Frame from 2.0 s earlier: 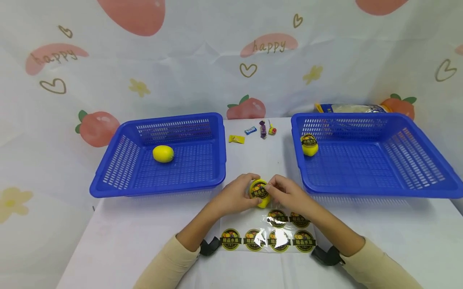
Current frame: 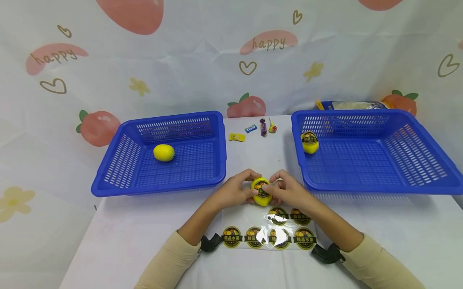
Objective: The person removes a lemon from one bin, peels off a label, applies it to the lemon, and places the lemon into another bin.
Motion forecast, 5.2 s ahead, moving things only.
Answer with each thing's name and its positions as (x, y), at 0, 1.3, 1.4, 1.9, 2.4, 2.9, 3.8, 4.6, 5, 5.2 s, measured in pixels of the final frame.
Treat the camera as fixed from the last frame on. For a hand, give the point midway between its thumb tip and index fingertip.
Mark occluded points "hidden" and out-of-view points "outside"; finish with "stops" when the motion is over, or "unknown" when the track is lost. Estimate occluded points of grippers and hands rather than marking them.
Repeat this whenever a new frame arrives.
yellow lemon with round label: (261, 192) (261, 192) (262, 191) (263, 189) (262, 189) (262, 188) (299, 145) (332, 138) (327, 141) (326, 142)
left hand: (259, 187) (257, 186) (257, 185) (258, 182) (247, 175) (225, 164) stops
right hand: (265, 186) (268, 186) (268, 184) (258, 191) (257, 191) (258, 190) (295, 146) (329, 139) (326, 143) (324, 144)

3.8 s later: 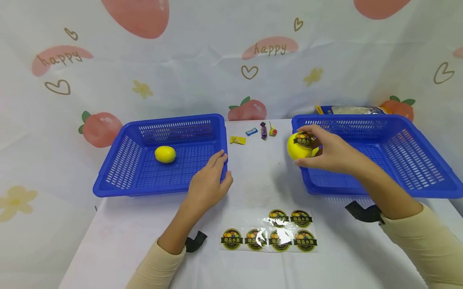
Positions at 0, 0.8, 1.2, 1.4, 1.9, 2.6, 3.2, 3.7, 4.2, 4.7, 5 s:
yellow lemon with round label: (300, 147) (331, 142) (327, 145) (326, 145) (325, 145) (328, 147) stops
yellow lemon: (165, 154) (165, 154) (165, 154) (165, 154) (165, 154) (165, 154) (165, 154) (165, 154) (166, 154) (163, 162) (167, 166)
left hand: (226, 164) (226, 164) (226, 164) (226, 164) (226, 164) (226, 164) (227, 165) (193, 154) (171, 149) (164, 159) (167, 162)
right hand: (295, 148) (329, 142) (326, 147) (323, 148) (323, 147) (319, 148) (288, 184) (289, 184) unknown

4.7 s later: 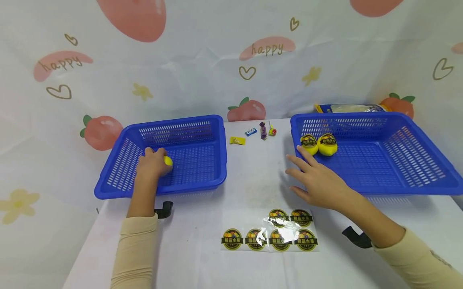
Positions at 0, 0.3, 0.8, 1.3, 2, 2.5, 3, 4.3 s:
yellow lemon: (163, 164) (167, 167) (166, 174) (177, 161) (190, 153) (200, 153) (214, 157) (269, 182)
left hand: (164, 161) (167, 164) (171, 166) (181, 152) (192, 153) (202, 153) (217, 157) (271, 183)

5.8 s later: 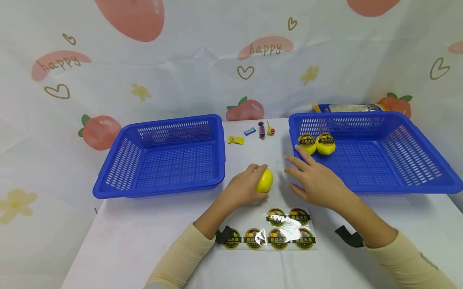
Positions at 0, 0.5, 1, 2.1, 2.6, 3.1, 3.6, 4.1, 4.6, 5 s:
round black and gold label: (276, 217) (276, 217) (276, 217) (276, 217) (276, 217) (277, 217) (277, 220) (274, 217) (260, 189) (259, 176)
left hand: (266, 181) (263, 181) (251, 184) (272, 229) (272, 227) (273, 223) (278, 224) (276, 221) (254, 189) (252, 176)
right hand: (286, 179) (286, 179) (284, 191) (286, 225) (285, 224) (283, 224) (283, 224) (283, 224) (281, 220) (271, 208)

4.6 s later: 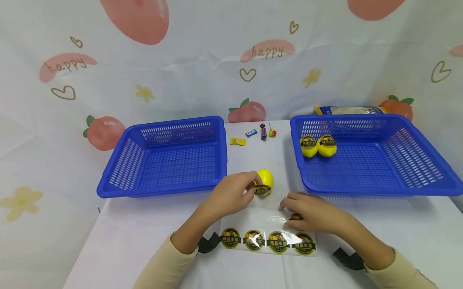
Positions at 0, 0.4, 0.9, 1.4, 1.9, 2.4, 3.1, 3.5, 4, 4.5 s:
yellow lemon: (264, 182) (264, 182) (264, 183) (265, 183) (264, 183) (264, 183) (265, 183) (265, 184) (265, 186) (265, 193)
round black and gold label: (261, 189) (260, 177) (263, 174) (265, 176) (264, 177) (264, 177) (265, 177) (265, 178) (265, 181) (265, 189)
left hand: (256, 190) (253, 177) (259, 172) (262, 173) (262, 174) (262, 175) (262, 174) (260, 175) (259, 181) (259, 188)
right hand: (282, 221) (273, 209) (264, 182) (262, 182) (262, 182) (262, 182) (262, 182) (262, 183) (261, 180) (266, 185)

